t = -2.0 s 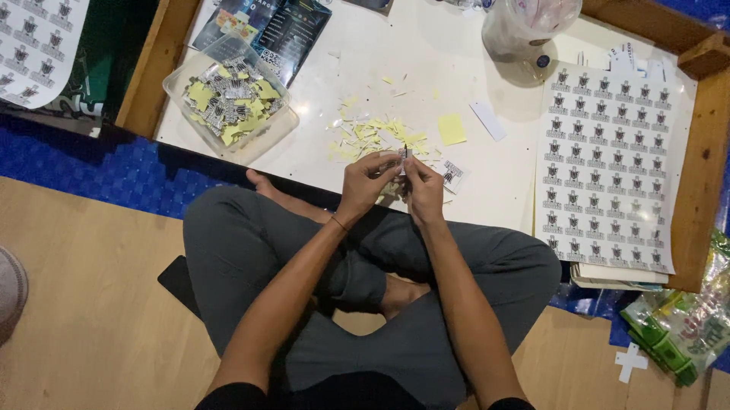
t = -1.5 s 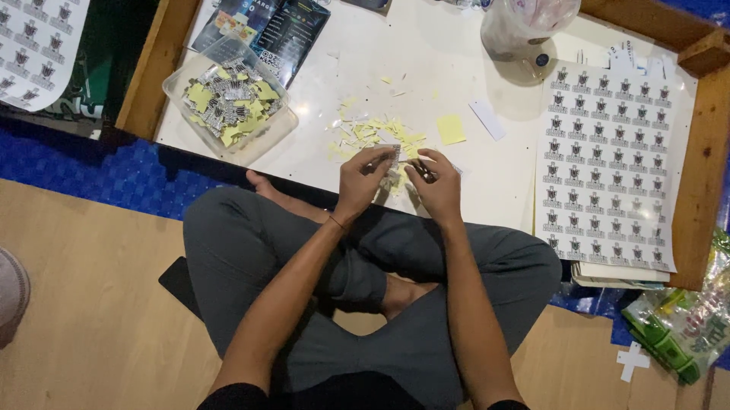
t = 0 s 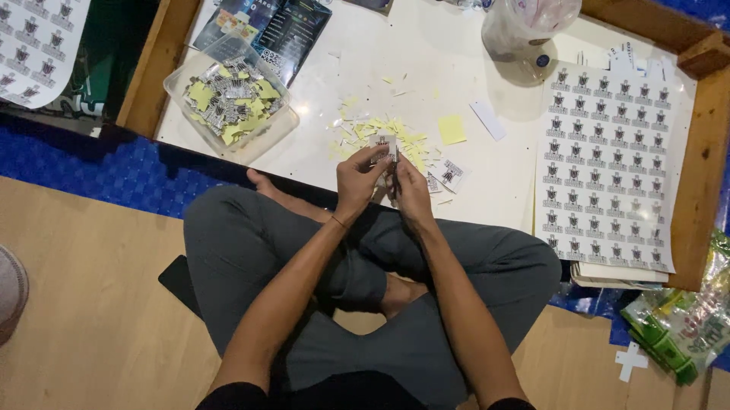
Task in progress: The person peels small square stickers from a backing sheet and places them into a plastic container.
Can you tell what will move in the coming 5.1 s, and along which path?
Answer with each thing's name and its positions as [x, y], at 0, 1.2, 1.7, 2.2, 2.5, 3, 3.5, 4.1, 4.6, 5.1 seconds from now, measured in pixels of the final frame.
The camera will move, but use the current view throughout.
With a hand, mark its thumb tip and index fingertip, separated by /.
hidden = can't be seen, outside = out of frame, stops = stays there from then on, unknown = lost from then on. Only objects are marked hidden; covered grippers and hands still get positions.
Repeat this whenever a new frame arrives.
small square printed sticker: [386, 148] [384, 149] [384, 149] [383, 150] [383, 150] [383, 151] [386, 152] [391, 156] [392, 158] [402, 161]
small black thread snips: [397, 169] [397, 170] [396, 171] [395, 171] [395, 171] [395, 172] [399, 170] [405, 165] [406, 166] [423, 168]
left hand: [388, 156]/[386, 143] [391, 159]/[386, 147] [390, 160]/[384, 147] [389, 160]/[383, 148] [389, 160]/[383, 148] [389, 161]/[383, 148] [392, 163]/[387, 149] [398, 166]/[393, 151] [400, 168]/[396, 153] [396, 166]/[402, 157]
right hand: [402, 163]/[393, 150] [400, 163]/[390, 154] [401, 165]/[391, 155] [400, 165]/[391, 155] [400, 167]/[392, 157] [401, 166]/[392, 157] [403, 163]/[396, 152] [409, 161]/[411, 142] [409, 162]/[410, 143] [407, 156]/[410, 149]

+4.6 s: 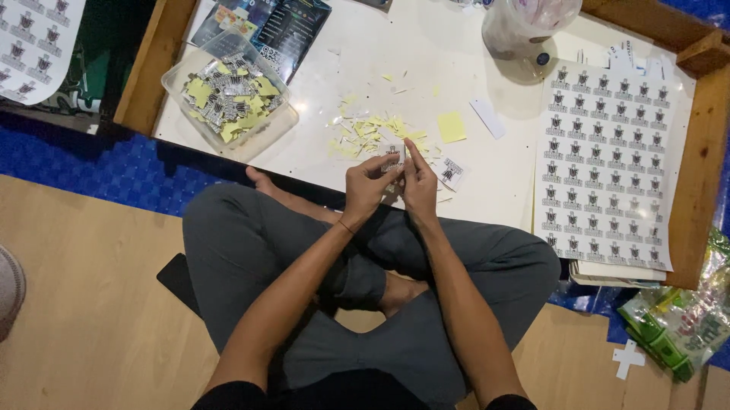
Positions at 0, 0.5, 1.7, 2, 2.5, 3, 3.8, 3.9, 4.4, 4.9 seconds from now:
small black thread snips: [406, 164] [422, 166] [415, 170] [401, 171] [399, 170] [400, 168] [406, 168] stops
left hand: [400, 166]/[396, 151] [396, 164]/[402, 155] [388, 156]/[390, 138] [390, 153]/[390, 137] [392, 156]/[393, 139] [395, 158]/[395, 139] [397, 164]/[397, 140] [398, 164]/[398, 140] [403, 168]/[402, 143] [402, 171]/[402, 147]
right hand: [409, 160]/[410, 141] [406, 155]/[410, 148] [399, 158]/[399, 183] [403, 159]/[394, 175] [398, 163]/[394, 148] [400, 165]/[400, 151] [406, 162]/[405, 150] stops

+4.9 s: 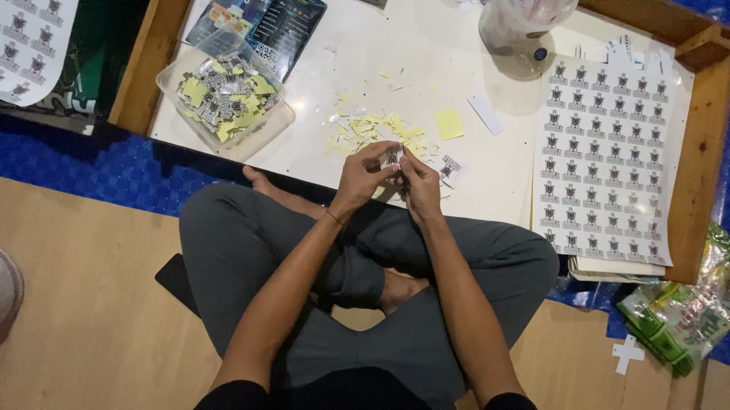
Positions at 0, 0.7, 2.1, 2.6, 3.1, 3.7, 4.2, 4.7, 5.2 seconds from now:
small square printed sticker: [391, 157] [391, 157] [389, 156] [391, 154] [407, 159] [402, 153] [402, 152] [388, 138] [388, 137]
small black thread snips: [405, 167] [405, 167] [416, 165] [421, 163] [438, 159] [436, 159] [434, 159] [408, 169] [397, 171]
left hand: [399, 169]/[399, 144] [400, 167]/[399, 142] [398, 165]/[396, 141] [385, 150]/[390, 139] [403, 164]/[397, 143] [400, 166]/[396, 163] [399, 168]/[397, 164] [387, 149]/[386, 154] [387, 149]/[386, 153]
right hand: [403, 159]/[404, 148] [403, 158]/[405, 146] [405, 153]/[407, 139] [395, 160]/[400, 159] [415, 149]/[418, 143] [415, 150]/[415, 150] [416, 149]/[416, 150] [418, 150]/[399, 146] [394, 154]/[387, 177]

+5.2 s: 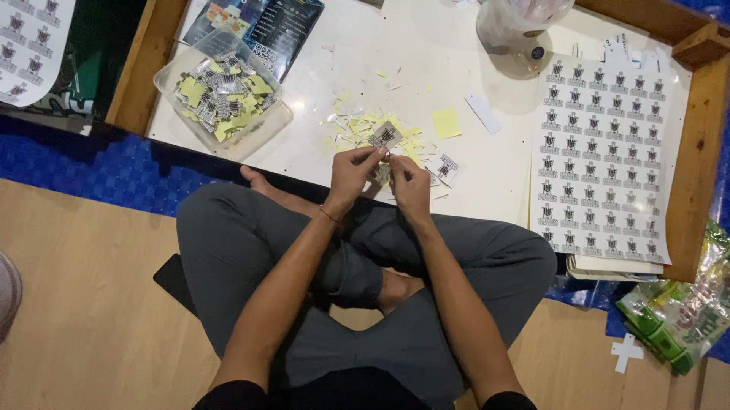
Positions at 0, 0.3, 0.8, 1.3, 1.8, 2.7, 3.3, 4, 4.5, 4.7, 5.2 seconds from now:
small square printed sticker: [386, 137] [386, 140] [386, 140] [389, 142] [389, 145] [386, 141] [390, 145] [391, 145] [391, 149] [387, 154] [388, 155]
small black thread snips: [395, 170] [394, 170] [394, 170] [395, 172] [396, 171] [400, 170] [399, 169] [402, 169] [414, 166] [414, 167] [408, 178]
left hand: [385, 148]/[384, 152] [386, 151]/[385, 155] [386, 152]/[385, 157] [390, 155]/[387, 162] [390, 158]/[385, 165] [385, 152]/[382, 152] [388, 158]/[388, 166] [388, 158]/[388, 167] [394, 158]/[393, 158] [389, 153]/[387, 150] [389, 155]/[384, 148]
right hand: [391, 152]/[384, 176] [393, 153]/[383, 175] [394, 151]/[383, 172] [394, 152]/[384, 172] [394, 156]/[393, 180] [401, 156]/[389, 164] [397, 155]/[391, 171] [399, 154]/[390, 168] [398, 157]/[398, 159] [396, 160]/[397, 160] [399, 160]/[397, 178]

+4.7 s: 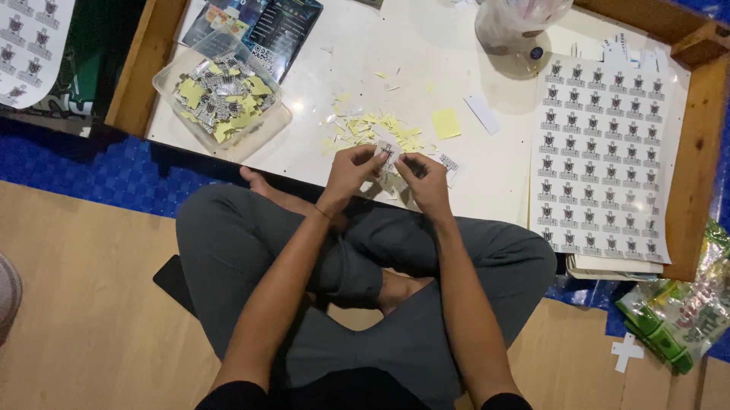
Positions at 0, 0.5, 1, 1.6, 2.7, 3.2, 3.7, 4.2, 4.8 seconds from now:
left hand: [389, 155]/[387, 152] [389, 156]/[384, 149] [388, 157]/[383, 147] [386, 158]/[382, 148] [388, 157]/[382, 147] [388, 159]/[382, 147] [389, 156]/[382, 144] [388, 152]/[384, 143] [380, 150]/[370, 146]
right hand: [396, 161]/[397, 161] [399, 161]/[397, 180] [401, 164]/[394, 183] [401, 167]/[390, 177] [401, 165]/[396, 181] [400, 165]/[398, 184] [397, 159]/[393, 175] [408, 156]/[398, 160] [411, 156]/[413, 153]

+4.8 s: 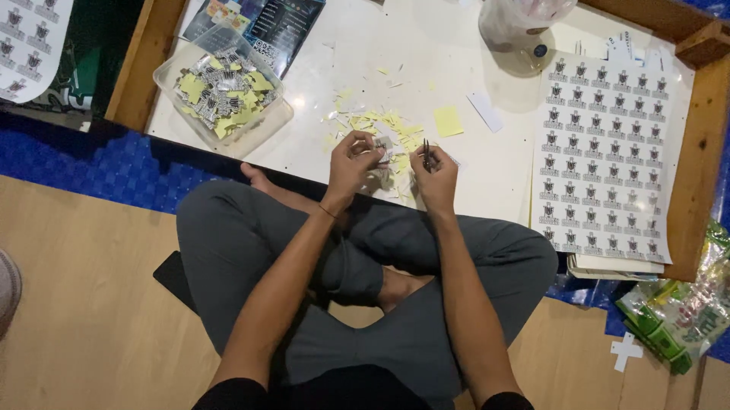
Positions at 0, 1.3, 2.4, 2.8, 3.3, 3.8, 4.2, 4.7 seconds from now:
small square printed sticker: [381, 150] [390, 158] [390, 158] [389, 154] [391, 158] stops
small black thread snips: [427, 156] [403, 166] stops
left hand: [382, 148]/[372, 143] [388, 153]/[389, 140] [385, 147]/[384, 135] [385, 147]/[382, 137] [389, 148]/[385, 138] [391, 151]/[384, 140] [393, 154]/[387, 140] [394, 159]/[389, 139]
right hand: [413, 153]/[416, 151] [401, 156]/[400, 180] stops

